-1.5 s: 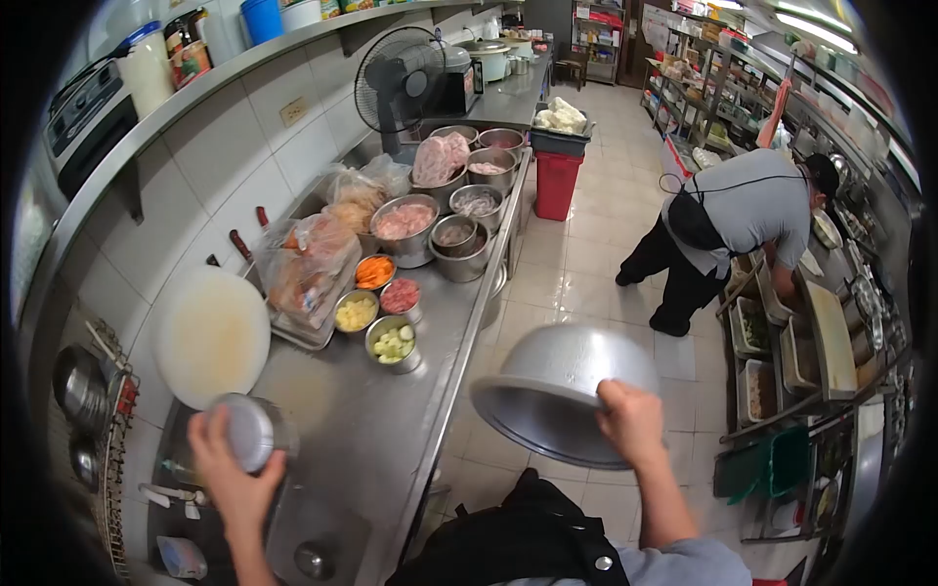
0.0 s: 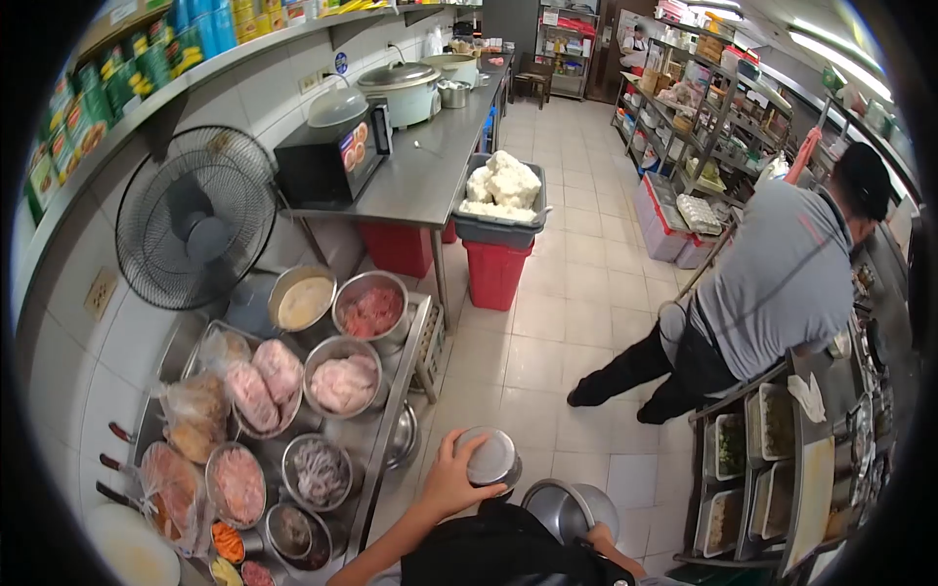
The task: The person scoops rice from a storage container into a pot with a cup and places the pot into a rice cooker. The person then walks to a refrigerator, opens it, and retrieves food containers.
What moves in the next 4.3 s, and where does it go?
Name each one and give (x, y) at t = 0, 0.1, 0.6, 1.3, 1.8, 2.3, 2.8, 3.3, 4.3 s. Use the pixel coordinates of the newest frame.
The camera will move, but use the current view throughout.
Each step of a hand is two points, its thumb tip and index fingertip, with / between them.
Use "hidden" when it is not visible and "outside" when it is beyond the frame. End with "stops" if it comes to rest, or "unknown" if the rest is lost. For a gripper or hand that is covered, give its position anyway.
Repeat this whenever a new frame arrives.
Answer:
large aluminum rice cooker pot: (569, 516) (574, 495) (601, 418) (627, 282) (627, 236) (640, 209) (609, 175) (574, 111) (494, 61)
small steel cup: (488, 459) (495, 428) (500, 304) (597, 189) (569, 152) (559, 117) (538, 114) (531, 89) (502, 84)
left hand: (504, 489)/(483, 438) (513, 455)/(488, 407) (522, 310)/(497, 279) (608, 190)/(599, 169) (582, 149)/(567, 136) (570, 116)/(558, 104) (550, 114)/(535, 103) (540, 88)/(529, 80) (504, 79)/(494, 79)
right hand: (587, 535)/(590, 531) (593, 511)/(595, 508) (615, 432)/(619, 431) (638, 283)/(641, 280) (647, 238)/(648, 237) (660, 213)/(662, 216) (624, 176)/(628, 180) (592, 112)/(592, 114) (511, 57)/(508, 61)

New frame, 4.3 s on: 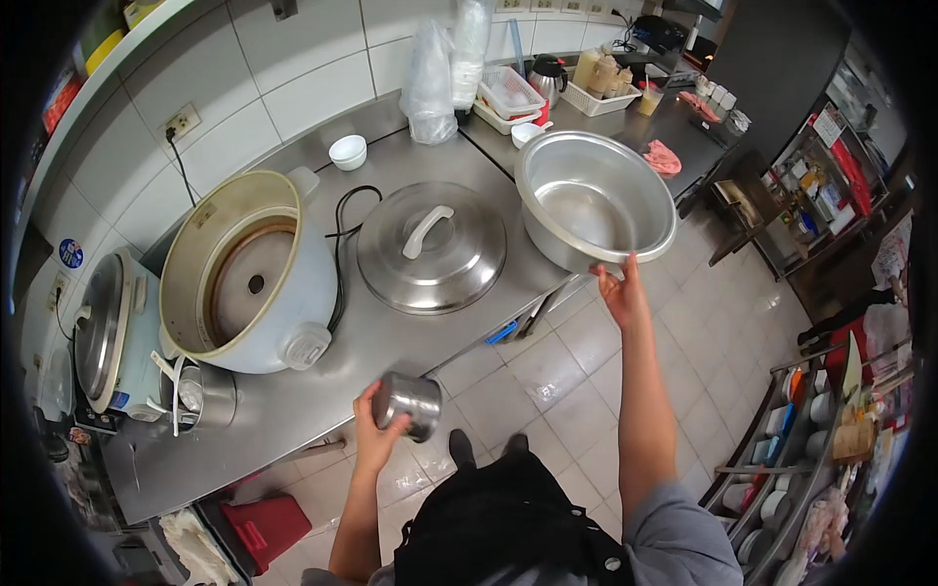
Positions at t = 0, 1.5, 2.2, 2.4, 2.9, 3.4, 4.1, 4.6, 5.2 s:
small steel cup: (407, 406) (357, 394) (406, 415) (472, 476) (600, 442) (615, 407) (526, 369) (480, 368) (483, 419)
blue plastic rice bin: hidden (495, 355) (499, 388) stops
blue lid labeled Plain Rice: (501, 333) (494, 348) (498, 377) (500, 387) (500, 387) (506, 386) (458, 474) (455, 481) (452, 488)
left hand: (406, 415)/(376, 384) (319, 396)/(339, 375) (358, 412)/(388, 395) (434, 465)/(459, 463) (454, 428)/(454, 432) (456, 413)/(463, 425) (431, 542)/(440, 531) unknown
right hand: (631, 253)/(613, 258) (501, 337)/(496, 338) (536, 431)/(522, 427) (521, 462)/(507, 470) (609, 452)/(592, 449) (627, 409)/(616, 410) (537, 374)/(537, 346) (491, 378)/(473, 359) (499, 414)/(488, 397)

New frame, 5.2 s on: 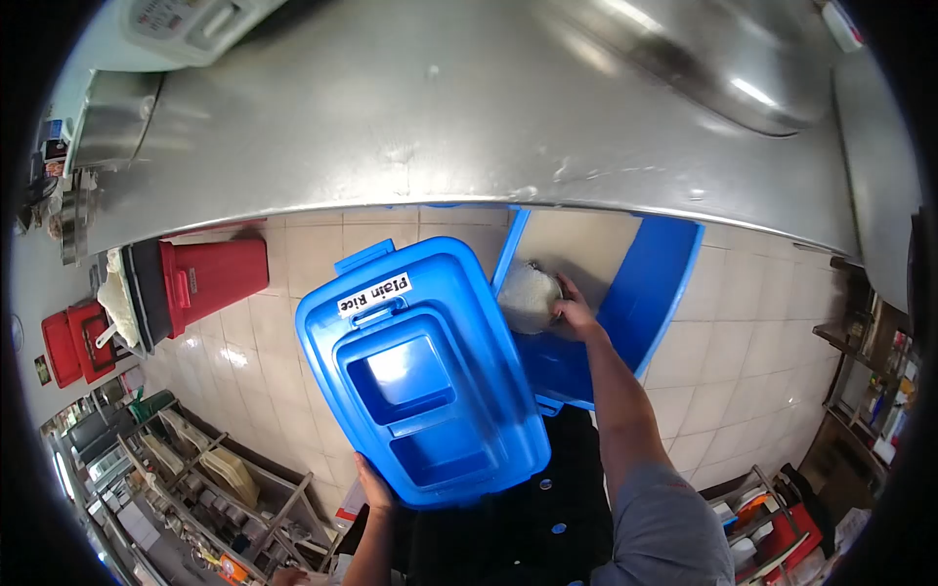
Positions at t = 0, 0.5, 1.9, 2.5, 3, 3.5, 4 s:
small steel cup: (529, 296) (661, 350) hidden (587, 229) (528, 299) (616, 320) hidden
blue lid labeled Plain Rice: (421, 374) (440, 400) (436, 415) (429, 366) (413, 375) (419, 400) (420, 433)
left hand: (353, 455)/(372, 440) (358, 466)/(381, 445) (374, 476)/(408, 467) (372, 458)/(392, 440) (351, 458)/(368, 446) (344, 461)/(371, 452) (341, 471)/(376, 461)
right hand: (553, 306)/(556, 271) (682, 384)/(663, 351) unknown

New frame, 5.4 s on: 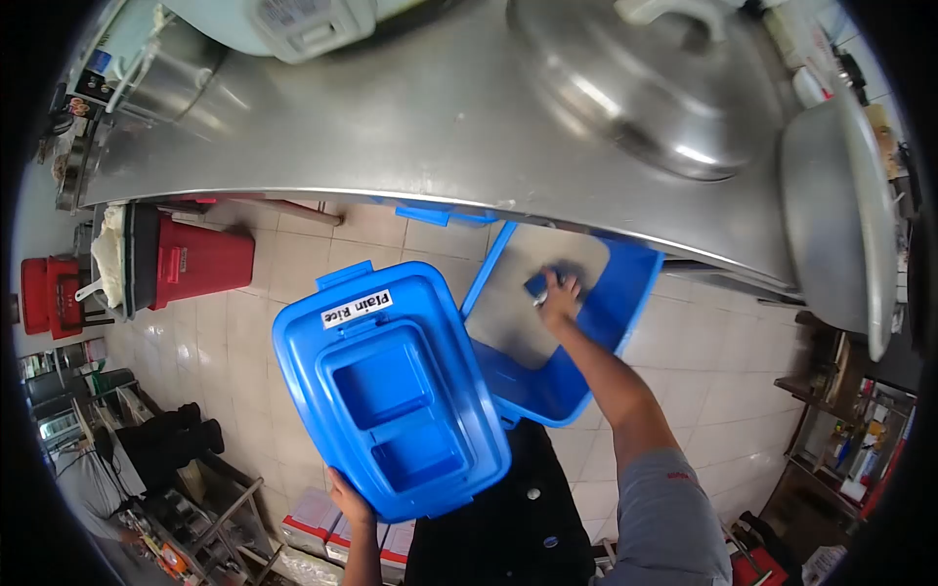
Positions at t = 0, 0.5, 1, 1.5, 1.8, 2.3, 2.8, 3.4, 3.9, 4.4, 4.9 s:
small steel cup: (547, 284) (497, 326) (578, 350) hidden hidden hidden (538, 287) (513, 320) (590, 342) hidden hidden
blue lid labeled Plain Rice: (390, 391) (389, 387) (391, 403) (398, 418) (397, 427) (394, 419) (388, 390) (384, 389) (385, 404) (393, 406) (393, 404)
left hand: (328, 469)/(350, 461) (326, 466)/(342, 460) (315, 468)/(347, 470) (319, 473)/(346, 469) (323, 486)/(349, 476) (323, 481)/(348, 477) (321, 464)/(347, 468) (313, 462)/(331, 464) (303, 457)/(330, 465) (308, 460)/(337, 457) (314, 466)/(338, 464)
right hand: (542, 303)/(545, 267) (517, 326)/(513, 298) (603, 383)/(577, 348) unknown

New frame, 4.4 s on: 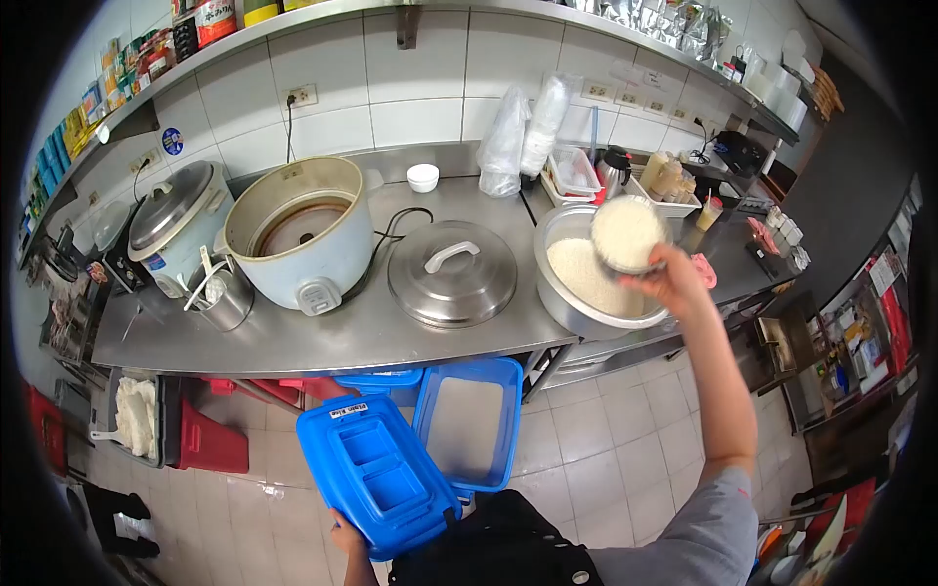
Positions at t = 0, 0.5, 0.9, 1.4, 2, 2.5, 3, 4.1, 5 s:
small steel cup: (627, 237) (641, 213) (479, 385) (455, 405) (458, 425) (497, 373) (633, 209) (594, 254) (594, 256)
blue lid labeled Plain Rice: (377, 473) (377, 472) (376, 481) (376, 494) (375, 488) (378, 484) (384, 480) (383, 472) (469, 439)
left hand: (331, 507)/(349, 520) (336, 510)/(350, 524) (337, 519)/(353, 533) (340, 534)/(351, 538) (331, 526)/(350, 536) (328, 516)/(346, 525) (342, 517)/(358, 525) (356, 513)/(368, 525) (414, 435)/(417, 451)
right hand: (651, 256)/(639, 242) (648, 238)/(627, 204) (485, 402)/(475, 356) (453, 406)/(446, 394) (464, 425)/(462, 413) (519, 389)/(501, 371) (646, 234)/(647, 191) (607, 270)/(599, 252) (482, 470)/(518, 438)

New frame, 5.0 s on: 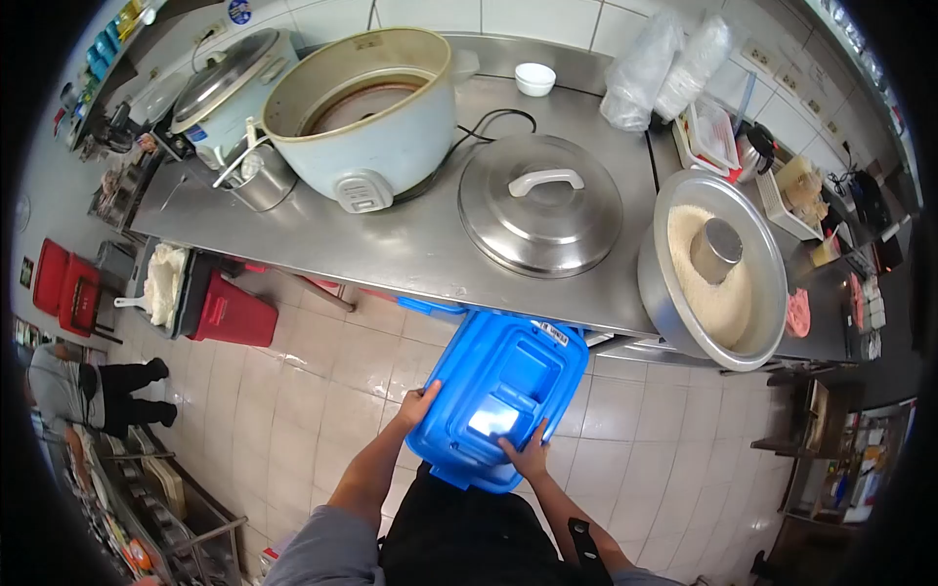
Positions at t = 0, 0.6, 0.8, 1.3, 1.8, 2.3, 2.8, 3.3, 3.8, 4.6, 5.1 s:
large aluminum rice cooker pot: (712, 271) (712, 271) (712, 271) (712, 271) (712, 271) (712, 271) (712, 271) (727, 267) (479, 46) (347, 86) (357, 98)
small steel cup: (715, 249) (715, 249) (715, 249) (715, 249) (715, 249) (715, 249) (715, 249) (726, 235) outside (334, 78) (339, 87)
blue plastic rice bin: (501, 409) (493, 387) (494, 384) (506, 378) (521, 361) (526, 359) stops
blue lid labeled Plain Rice: (498, 398) (497, 381) (495, 380) (504, 376) (520, 360) (525, 357) stops
left hand: (438, 382)/(437, 396) (466, 404)/(450, 355) (468, 409)/(478, 359) (495, 387)/(491, 337) (478, 348)/(470, 334) (459, 346)/(445, 356) (661, 212)/(642, 206) (672, 205)/(664, 201) (275, 16)/(291, 24) (253, 116)/(254, 136) (283, 133)/(260, 135)
right hand: (498, 443)/(550, 420) (492, 398)/(533, 389) (501, 408)/(525, 390) (536, 387)/(552, 366) (601, 434)/(604, 434) (646, 386)/(651, 385) (791, 350)/(769, 349) (821, 307)/(815, 291) (678, 18)/(671, 7) (419, 23)/(426, 31) (427, 39)/(450, 49)

